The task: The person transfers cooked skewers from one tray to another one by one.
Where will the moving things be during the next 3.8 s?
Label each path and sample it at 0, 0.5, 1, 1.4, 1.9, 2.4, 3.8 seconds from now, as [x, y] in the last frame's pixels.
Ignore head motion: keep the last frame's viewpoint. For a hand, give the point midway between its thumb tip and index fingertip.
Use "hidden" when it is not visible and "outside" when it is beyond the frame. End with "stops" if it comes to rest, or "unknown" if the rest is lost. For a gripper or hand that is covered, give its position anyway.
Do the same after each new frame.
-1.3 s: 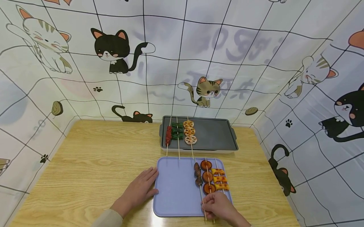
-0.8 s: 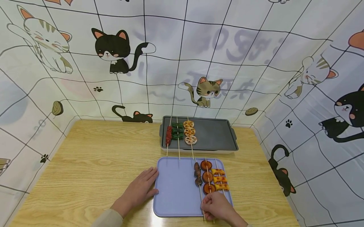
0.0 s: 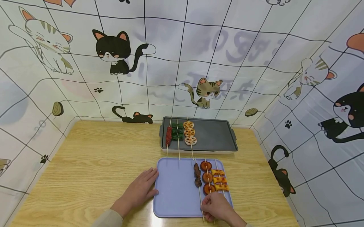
right hand: [204, 209] [206, 201] [204, 187] [200, 174] [198, 161] [196, 156] [193, 154]

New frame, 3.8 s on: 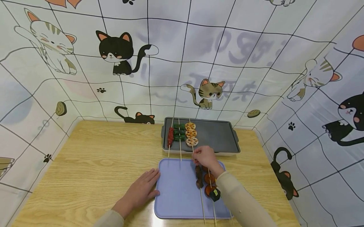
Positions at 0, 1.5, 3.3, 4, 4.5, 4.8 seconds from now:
lotus root skewer: [191, 134] [193, 130] [200, 151] [197, 164] [194, 173] [193, 176]
right hand: [195, 155] [196, 154] [205, 181] [204, 198] [202, 207] [201, 211]

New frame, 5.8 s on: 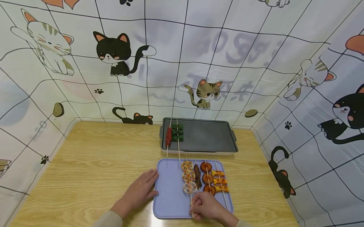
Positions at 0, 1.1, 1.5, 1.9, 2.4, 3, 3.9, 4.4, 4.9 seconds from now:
right hand: [193, 209] [191, 212] [191, 212] [194, 205] [194, 186] [190, 164] [181, 154] stops

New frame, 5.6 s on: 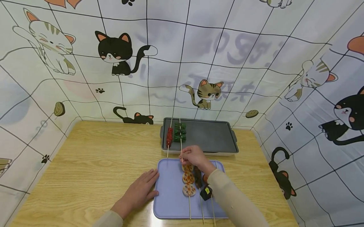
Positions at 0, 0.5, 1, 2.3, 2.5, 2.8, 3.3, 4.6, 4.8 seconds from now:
green pepper skewer: [180, 132] [182, 132] [184, 135] [184, 159] [181, 167] [179, 171] [178, 174] [174, 176] [174, 176]
right hand: [183, 154] [185, 157] [188, 161] [189, 194] [187, 202] [185, 208] [183, 211] [177, 210] [177, 211]

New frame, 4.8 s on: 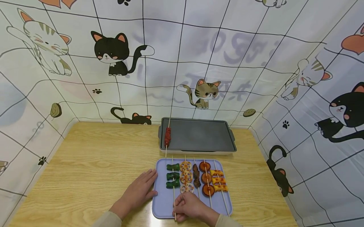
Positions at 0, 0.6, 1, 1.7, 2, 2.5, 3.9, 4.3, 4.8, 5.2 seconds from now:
left hand: [159, 183] [160, 183] [159, 183] [160, 170] [163, 164] [167, 161] [171, 153] stops
right hand: [176, 211] [178, 208] [191, 190] [223, 175] [226, 181] [227, 185] unknown

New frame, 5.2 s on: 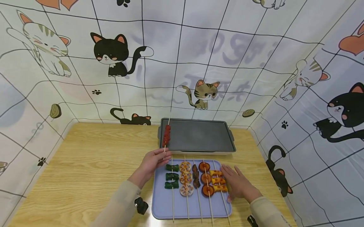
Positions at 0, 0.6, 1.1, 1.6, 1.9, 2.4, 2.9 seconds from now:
red meat skewer: [167, 136] [165, 139] [161, 147] [155, 162] [154, 172] [152, 184] hidden
left hand: [169, 151] [168, 157] [163, 167] [156, 183] [153, 195] [149, 209] unknown

